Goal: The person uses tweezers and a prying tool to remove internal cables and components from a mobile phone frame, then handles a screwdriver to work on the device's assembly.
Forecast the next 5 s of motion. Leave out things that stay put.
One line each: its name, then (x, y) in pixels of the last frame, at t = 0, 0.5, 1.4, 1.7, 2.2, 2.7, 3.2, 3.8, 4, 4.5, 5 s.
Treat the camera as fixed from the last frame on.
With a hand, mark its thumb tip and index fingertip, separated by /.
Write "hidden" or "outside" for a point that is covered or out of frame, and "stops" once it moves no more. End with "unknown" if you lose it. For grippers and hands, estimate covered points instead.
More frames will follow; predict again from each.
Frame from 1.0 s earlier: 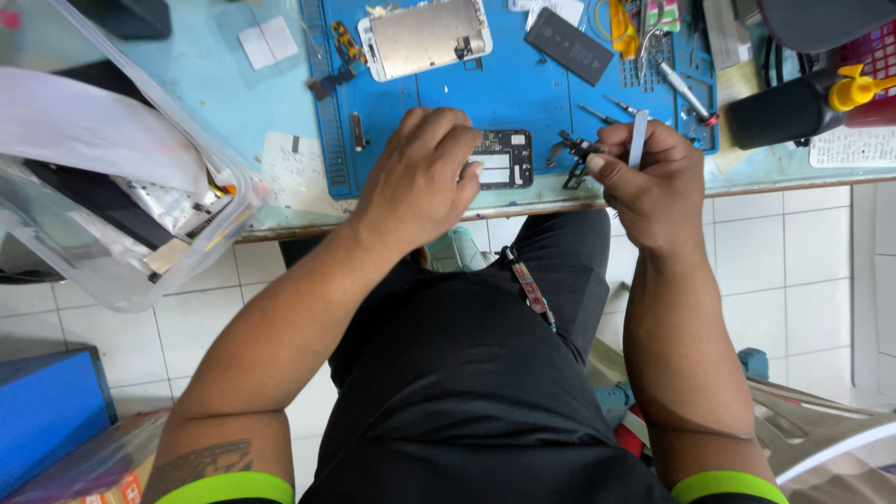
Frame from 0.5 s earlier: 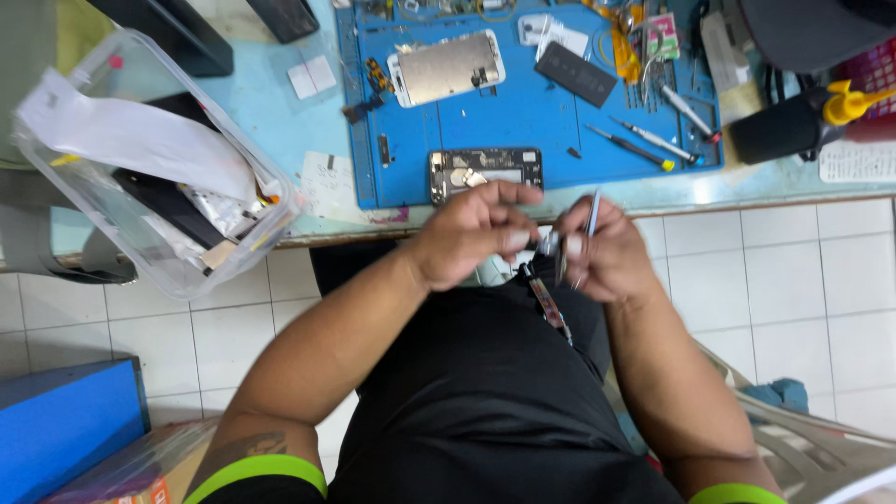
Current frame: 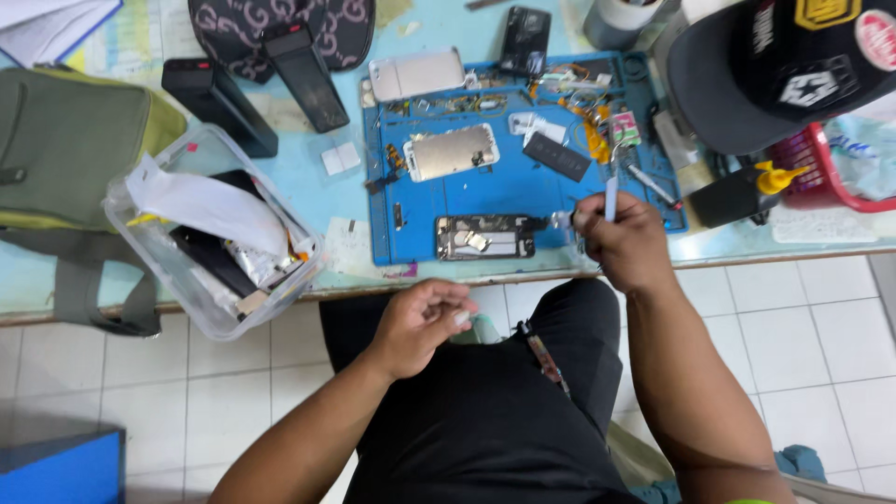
open black phone frame: (484, 237) (484, 237) (484, 237) (484, 237) (484, 237) (484, 237) (484, 237) (484, 237) (484, 237) (493, 250) (512, 240)
black flex cable component: (557, 221) (690, 150) (577, 252) (676, 192) (552, 122) stops
silver tweezers: (610, 200) (690, 247) (594, 338) (762, 197) (648, 146) (623, 164) (623, 183) stops
left hand: (461, 320)/(466, 298) (408, 345)/(409, 327) (508, 257)/(513, 254) (428, 350)/(428, 337) (396, 340)/(386, 311) (395, 330)/(388, 304) (388, 331)/(384, 308) (470, 278)/(478, 211) (468, 277)/(480, 213) (463, 281)/(480, 207) (462, 277)/(476, 199)
right hand: (587, 220)/(588, 215) (703, 160)/(719, 188) (587, 279)/(592, 294) (704, 175)/(719, 180) (630, 152)/(627, 148) (620, 175)/(623, 158) (660, 293)/(642, 284) (569, 318)/(572, 311) (567, 317)/(570, 311) (535, 284)/(546, 248) (656, 245)/(661, 239)

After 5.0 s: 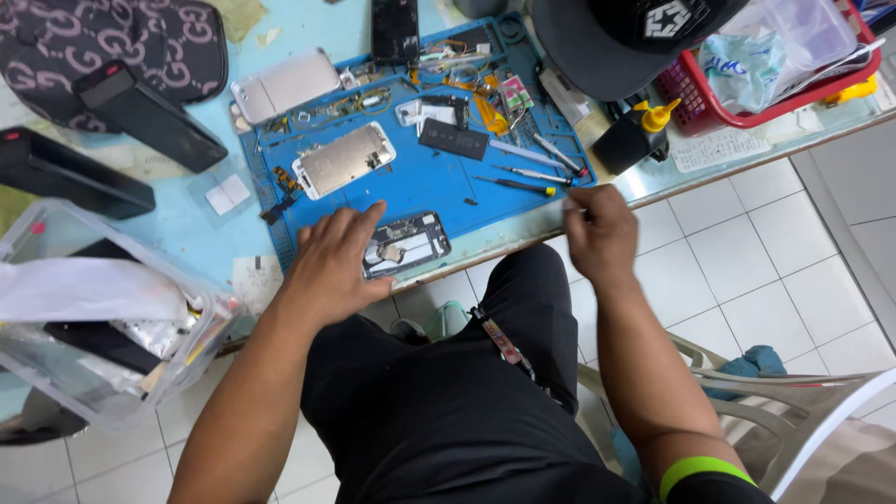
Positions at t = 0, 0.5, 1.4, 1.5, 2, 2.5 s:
open black phone frame: (400, 245) (412, 303) (367, 246) (373, 230) (350, 218) (356, 230)
black bottle with yellow nozzle: (629, 140) (629, 140) (629, 140) (629, 140) (607, 178) (469, 233)
left hand: (386, 286)/(377, 204) (408, 333)/(398, 239) (290, 237)/(365, 199) (291, 217)/(375, 183) (309, 187)/(372, 158) (317, 196)/(376, 163)
right hand: (567, 204)/(571, 197) (470, 324)/(446, 242) (466, 285)/(478, 240) (558, 223)/(597, 204) (595, 193)/(612, 165) (474, 248)/(465, 215)

